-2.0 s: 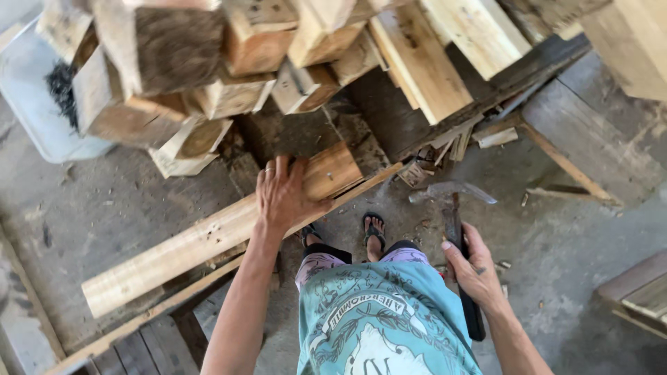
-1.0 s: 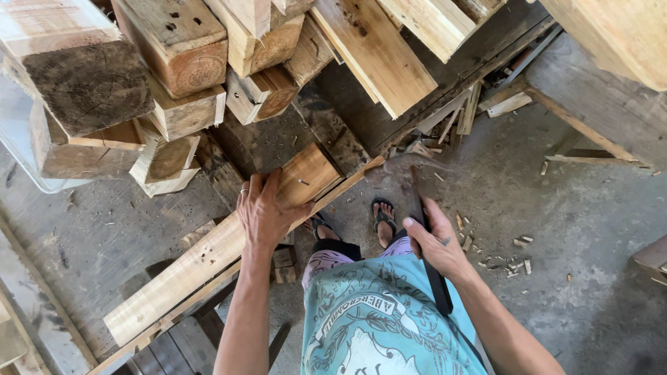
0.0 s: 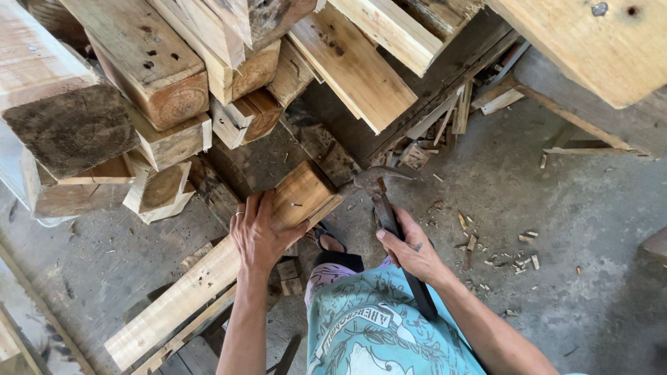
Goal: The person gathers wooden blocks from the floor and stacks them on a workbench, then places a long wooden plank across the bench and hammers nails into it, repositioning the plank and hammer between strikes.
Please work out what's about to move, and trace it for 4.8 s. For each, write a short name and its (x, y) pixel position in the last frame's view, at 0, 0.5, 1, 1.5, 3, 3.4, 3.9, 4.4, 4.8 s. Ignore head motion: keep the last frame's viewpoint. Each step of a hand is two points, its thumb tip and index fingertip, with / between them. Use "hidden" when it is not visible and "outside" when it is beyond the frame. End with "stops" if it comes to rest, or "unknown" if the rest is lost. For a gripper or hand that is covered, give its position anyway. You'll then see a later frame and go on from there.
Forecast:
claw hammer: (392, 221) (387, 219) (388, 217) (403, 216) (395, 140) (369, 164) stops
long wooden plank: (224, 262) (224, 261) (224, 262) (229, 253) (206, 271) (217, 259) (143, 257) (142, 266) (147, 277)
wooden block: (198, 255) (198, 255) (198, 255) (198, 255) (198, 255) (198, 255) (198, 255) (203, 271) (350, 155)
left hand: (303, 227)/(271, 192) (305, 227)/(271, 191) (306, 225)/(273, 190) (318, 206)/(283, 178) (278, 224)/(230, 201) (250, 265)/(216, 228) (161, 299)/(111, 262) (157, 298)/(111, 267) (167, 297)/(124, 266)
right hand: (378, 233)/(378, 214) (377, 233)/(376, 214) (378, 230)/(376, 213) (400, 206)/(400, 191) (388, 124)/(385, 90) (344, 203)/(325, 121) (333, 205)/(305, 136) (254, 281)/(215, 227) (370, 167)/(400, 110)

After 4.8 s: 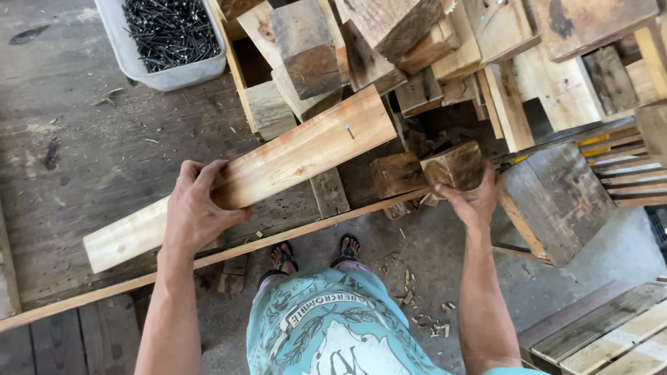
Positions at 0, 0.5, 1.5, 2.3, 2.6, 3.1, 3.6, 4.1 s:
long wooden plank: (242, 182) (242, 180) (249, 167) (257, 190) (247, 201) (259, 203) (268, 211) (289, 206)
wooden block: (453, 168) (429, 166) (392, 179) (392, 179) (403, 183) (411, 178) (407, 159) (407, 159)
wooden block: (396, 175) (396, 175) (247, 223) (295, 195) stops
left hand: (249, 211)/(225, 161) (253, 209)/(226, 162) (250, 201)/(223, 153) (263, 219)/(245, 168) (265, 221)/(248, 174) (278, 228)/(263, 181) (293, 230)/(277, 186) (300, 231)/(286, 187)
right hand: (439, 187)/(486, 157) (408, 187)/(457, 161) (251, 240)/(254, 193) (295, 237)/(294, 185) (378, 209)/(409, 170) (372, 201)/(428, 168) (405, 208)/(454, 176) (404, 210)/(430, 183)

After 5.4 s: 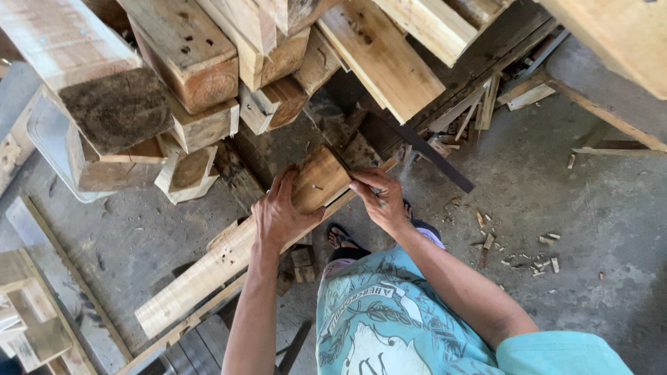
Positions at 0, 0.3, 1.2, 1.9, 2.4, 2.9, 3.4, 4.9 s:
claw hammer: (422, 148) (422, 148) (422, 148) (422, 148) (422, 148) (422, 148) (438, 131) (414, 216)
long wooden plank: (248, 240) (248, 240) (251, 240) (248, 238) (248, 246) (247, 249) (240, 252) (237, 258)
left hand: (320, 209)/(293, 172) (318, 212)/(290, 173) (319, 213)/(287, 177) (323, 212)/(291, 177) (328, 211)/(295, 174) (335, 210)/(299, 172) (340, 209)/(301, 166) (342, 211)/(301, 165)
right hand: (348, 181)/(347, 170) (346, 181)/(346, 170) (347, 184)/(349, 179) (350, 183)/(353, 176) (355, 180)/(358, 175) (362, 178)/(364, 173) (429, 148)/(438, 126) (430, 239)/(431, 216)

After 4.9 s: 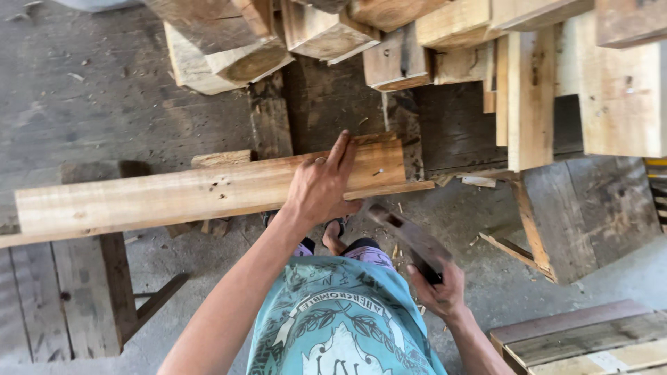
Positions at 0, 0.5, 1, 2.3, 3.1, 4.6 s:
claw hammer: (412, 242) (425, 231) (420, 225) (595, 235) (609, 289) (520, 193)
long wooden plank: (219, 192) (220, 193) (230, 191) (209, 186) stops
left hand: (354, 203)/(348, 141) (348, 198)/(341, 145) (341, 196)/(330, 145) (363, 195)/(348, 137) (363, 192)/(352, 139) (366, 196)/(353, 137)
right hand: (415, 267)/(426, 250) (421, 241)/(413, 230) (424, 231)/(407, 221) (542, 263)/(570, 244) (636, 290)/(666, 249) (505, 229)/(509, 211)

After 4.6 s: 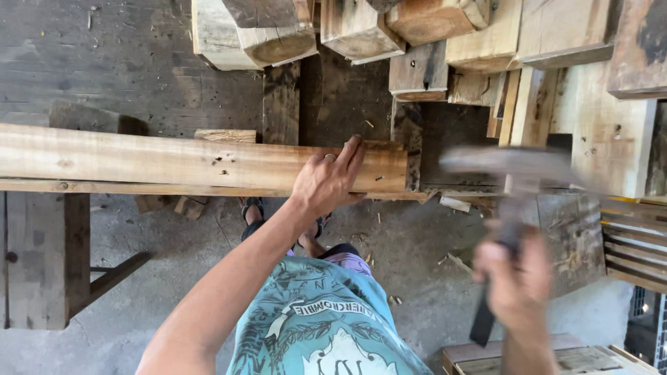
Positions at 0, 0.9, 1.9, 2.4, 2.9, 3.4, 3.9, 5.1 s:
claw hammer: (509, 219) (432, 217) (452, 254) (443, 248) (439, 197) (467, 249) (424, 259) (482, 230)
left hand: (362, 200)/(360, 141) (360, 203)/(360, 148) (381, 156)/(384, 142) (377, 154)/(380, 143) (376, 157)/(376, 129) (346, 202)/(348, 138) (343, 200)/(345, 142) (352, 197)/(348, 133)
right hand: (492, 249)/(496, 233) (427, 229)/(439, 217) (436, 271)/(442, 261) (427, 261)/(434, 255) (423, 222)/(446, 207) (449, 263)/(455, 253) (413, 267)/(417, 267) (457, 257)/(471, 240)

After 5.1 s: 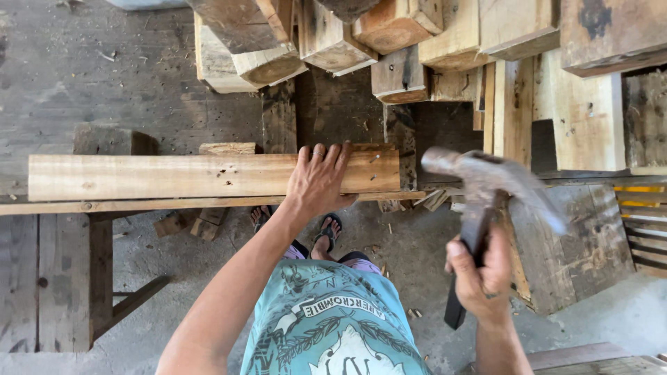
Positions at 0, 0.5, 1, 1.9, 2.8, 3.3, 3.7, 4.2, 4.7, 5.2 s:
claw hammer: (476, 217) (439, 227) (441, 231) (425, 204) (386, 182) (443, 245) (398, 185) (409, 186) (391, 206) hidden
long wooden plank: (215, 175) (214, 177) (213, 179) (211, 190) (209, 184) (220, 178) (217, 175) (222, 180) (230, 182) (224, 175)
left hand: (353, 200)/(343, 140) (354, 203)/(348, 145) (352, 206)/(348, 147) (352, 213)/(354, 158) (355, 211)/(355, 157) (335, 214)/(353, 155) (319, 187)/(337, 151) (339, 214)/(354, 160) (334, 211)/(342, 170) (338, 195)/(346, 157)
right hand: (455, 245)/(468, 228) (424, 250)/(429, 230) (427, 261)/(452, 216) (418, 254)/(442, 199) (405, 261)/(386, 208) (490, 216)/(494, 225) (469, 144)/(464, 161) (505, 149)/(489, 157) (414, 178)/(407, 196) (663, 258)/(596, 183)

